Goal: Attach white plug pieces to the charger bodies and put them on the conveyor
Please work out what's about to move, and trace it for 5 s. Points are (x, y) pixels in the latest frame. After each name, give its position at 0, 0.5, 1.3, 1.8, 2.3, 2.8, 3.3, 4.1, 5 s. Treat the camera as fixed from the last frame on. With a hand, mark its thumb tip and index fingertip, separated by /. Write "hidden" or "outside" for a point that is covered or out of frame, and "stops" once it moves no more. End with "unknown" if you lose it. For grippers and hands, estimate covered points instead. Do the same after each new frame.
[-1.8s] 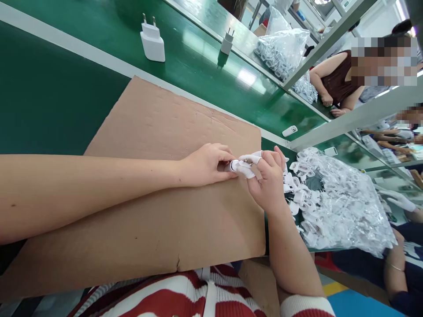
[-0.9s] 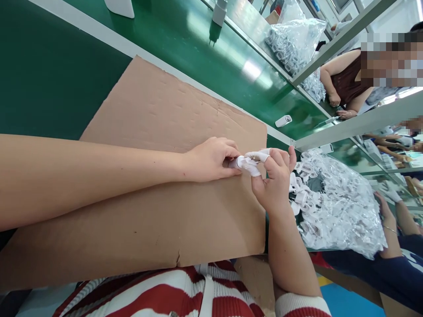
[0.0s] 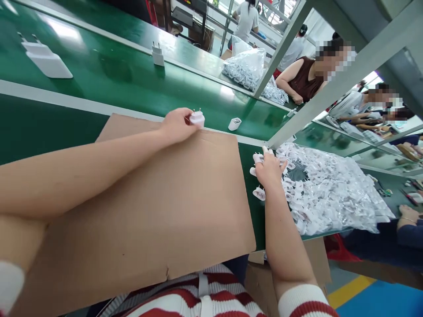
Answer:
white charger body: (196, 120) (71, 76) stops
white plug piece: (198, 114) (58, 62) stops
white charger body: (235, 124) (227, 121) (211, 176) (206, 176) (203, 176) (194, 176) (196, 177) hidden (162, 101)
white plug piece: (258, 158) (256, 153) (229, 172) (223, 165) (209, 172) (205, 174) (209, 175) hidden (161, 91)
white charger body: hidden hidden (236, 124) (236, 124) (236, 124) (236, 124) (236, 124) (236, 124) (210, 180)
white plug piece: hidden hidden hidden hidden hidden hidden hidden (249, 155) (229, 168)
left hand: (203, 129)/(198, 124) (230, 124)/(219, 109) (217, 186)/(216, 176) (216, 184)/(215, 179) (216, 185)/(214, 181) (216, 185)/(212, 183) (217, 184)/(215, 178) (217, 110)/(200, 81) (218, 192)/(221, 176)
right hand: (258, 157)/(258, 152) (254, 151)/(257, 151) (231, 169)/(233, 164) (228, 172)/(230, 152) (219, 173)/(214, 164) (215, 173)/(208, 170) (217, 175)/(215, 161) (247, 157)/(247, 151) (231, 172)/(234, 160)

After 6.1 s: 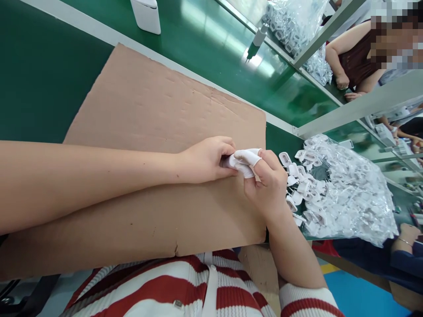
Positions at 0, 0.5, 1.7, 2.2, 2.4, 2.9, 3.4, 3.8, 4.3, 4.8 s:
white charger body: (227, 161) (237, 170) (269, 189) (268, 112) (268, 86) (254, 50) (279, 32) stops
white plug piece: (235, 160) (247, 169) (262, 174) (253, 96) (250, 68) (235, 34) (240, 19) stops
white plug piece: hidden hidden hidden hidden hidden (283, 143) (285, 154) (285, 158) (282, 160) (283, 156)
left hand: (242, 171)/(232, 170) (242, 174)/(232, 172) (237, 166)/(230, 156) unknown
right hand: (247, 163)/(236, 157) (250, 166)/(237, 163) (284, 190)/(289, 181) (268, 156)/(277, 148) (274, 157)/(273, 149) (275, 154)/(278, 143) (282, 161)/(292, 145) (291, 160)/(291, 148) (287, 160)/(283, 154) (287, 161)/(296, 149)

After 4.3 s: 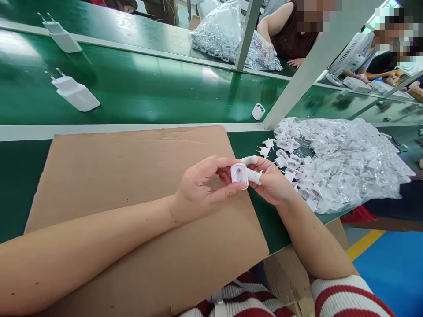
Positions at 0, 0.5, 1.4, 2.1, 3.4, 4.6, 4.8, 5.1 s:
white charger body: (258, 112) (258, 112) (258, 112) (226, 149) (189, 196) hidden (122, 236) (129, 230)
white plug piece: (239, 174) (239, 169) (242, 166) (258, 156) (206, 188) (213, 197) stops
left hand: (245, 187)/(244, 168) (240, 179)/(244, 162) (221, 130)/(218, 119) (229, 152)/(233, 128) (224, 192)/(219, 192) (207, 183)/(231, 190) (204, 181)/(230, 189) (206, 186)/(231, 186)
right hand: (242, 174)/(241, 166) (245, 172)/(251, 155) (243, 167)/(240, 157) (255, 157)/(254, 148) (226, 183)/(209, 175) (224, 198)/(223, 183) (224, 199)/(221, 185) (227, 196)/(222, 183)

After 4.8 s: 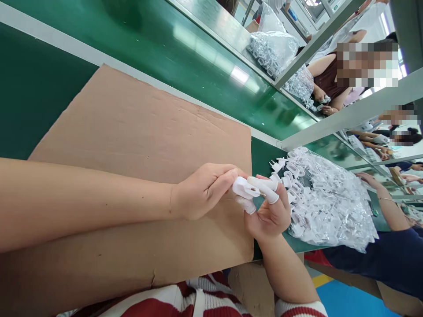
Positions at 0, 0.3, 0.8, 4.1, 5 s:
white charger body: (239, 187) (243, 184) (264, 210) hidden hidden
white plug piece: (246, 189) (248, 188) (256, 194) outside hidden
left hand: (238, 171)/(251, 187) (237, 176)/(252, 185) (241, 194)/(245, 193) (212, 176)/(217, 166) (215, 172)/(218, 164)
right hand: (244, 194)/(256, 181) (245, 192)/(254, 179) (243, 187)/(248, 170) (236, 179)/(237, 164) (307, 202)/(320, 196)

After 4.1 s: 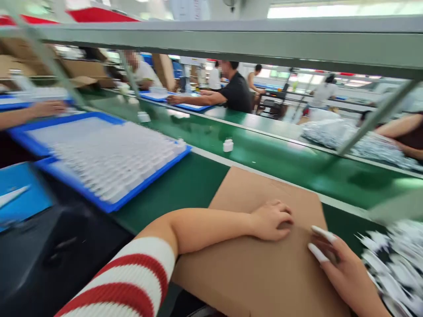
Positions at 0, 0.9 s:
right hand: (317, 245)/(315, 228) outside

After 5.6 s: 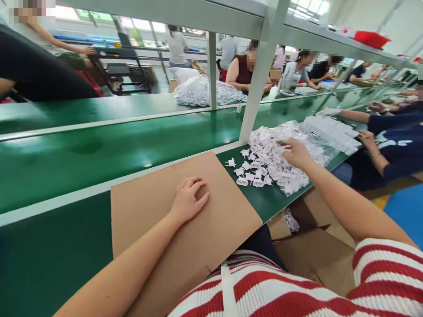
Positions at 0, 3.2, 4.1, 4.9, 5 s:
white plug piece: hidden hidden (195, 174) (205, 180) (205, 181)
right hand: (284, 146)/(279, 143) (200, 178)/(198, 175) (203, 175)/(200, 171) (208, 183)/(200, 181) (206, 184)/(199, 183)

